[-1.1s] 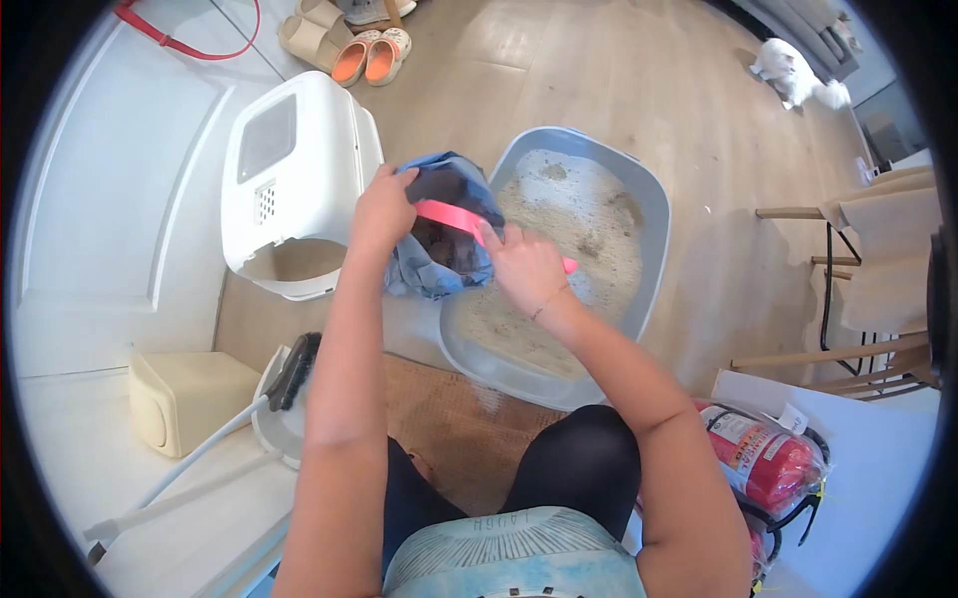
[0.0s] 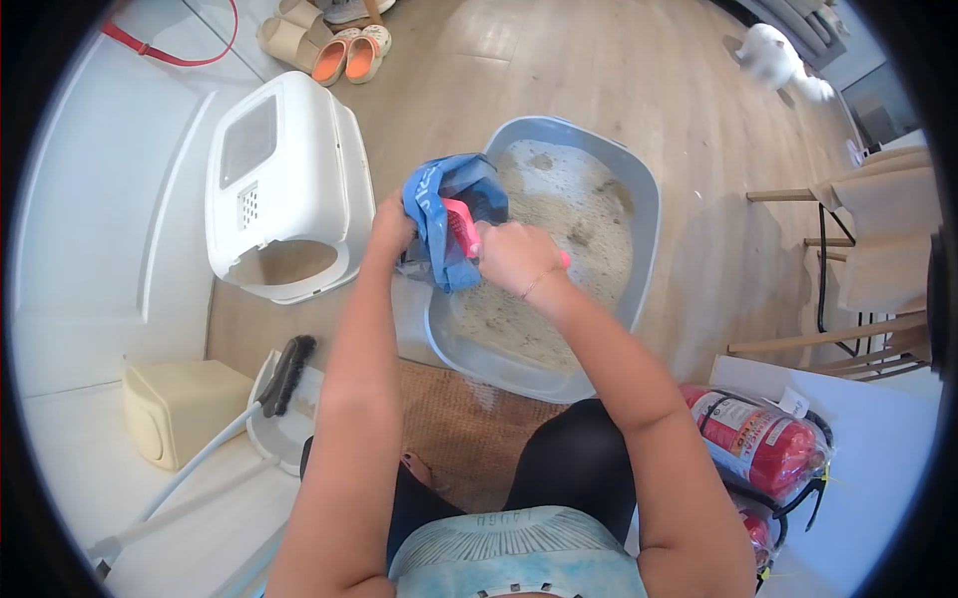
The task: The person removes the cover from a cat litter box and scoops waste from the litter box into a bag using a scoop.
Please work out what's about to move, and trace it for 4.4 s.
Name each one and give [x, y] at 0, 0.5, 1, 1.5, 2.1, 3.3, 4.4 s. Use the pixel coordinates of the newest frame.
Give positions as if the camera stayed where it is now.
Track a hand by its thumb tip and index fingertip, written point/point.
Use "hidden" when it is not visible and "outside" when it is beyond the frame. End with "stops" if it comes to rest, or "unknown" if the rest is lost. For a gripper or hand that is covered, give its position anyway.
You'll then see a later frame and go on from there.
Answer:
pink litter scoop: [467, 232] [485, 239] [466, 231] [476, 241] [480, 245] [595, 259] [585, 250]
left hand: [420, 212]/[416, 195] [413, 222]/[415, 211] [412, 226]/[382, 201] [400, 210]/[411, 209] [421, 210]/[419, 196] [400, 257]/[432, 201] [394, 258]/[415, 198]
right hand: [480, 252]/[489, 246] [505, 274]/[507, 249] [482, 254]/[479, 250] [487, 271]/[485, 265] [488, 272]/[494, 267] [604, 272]/[608, 266] [599, 281]/[598, 274]

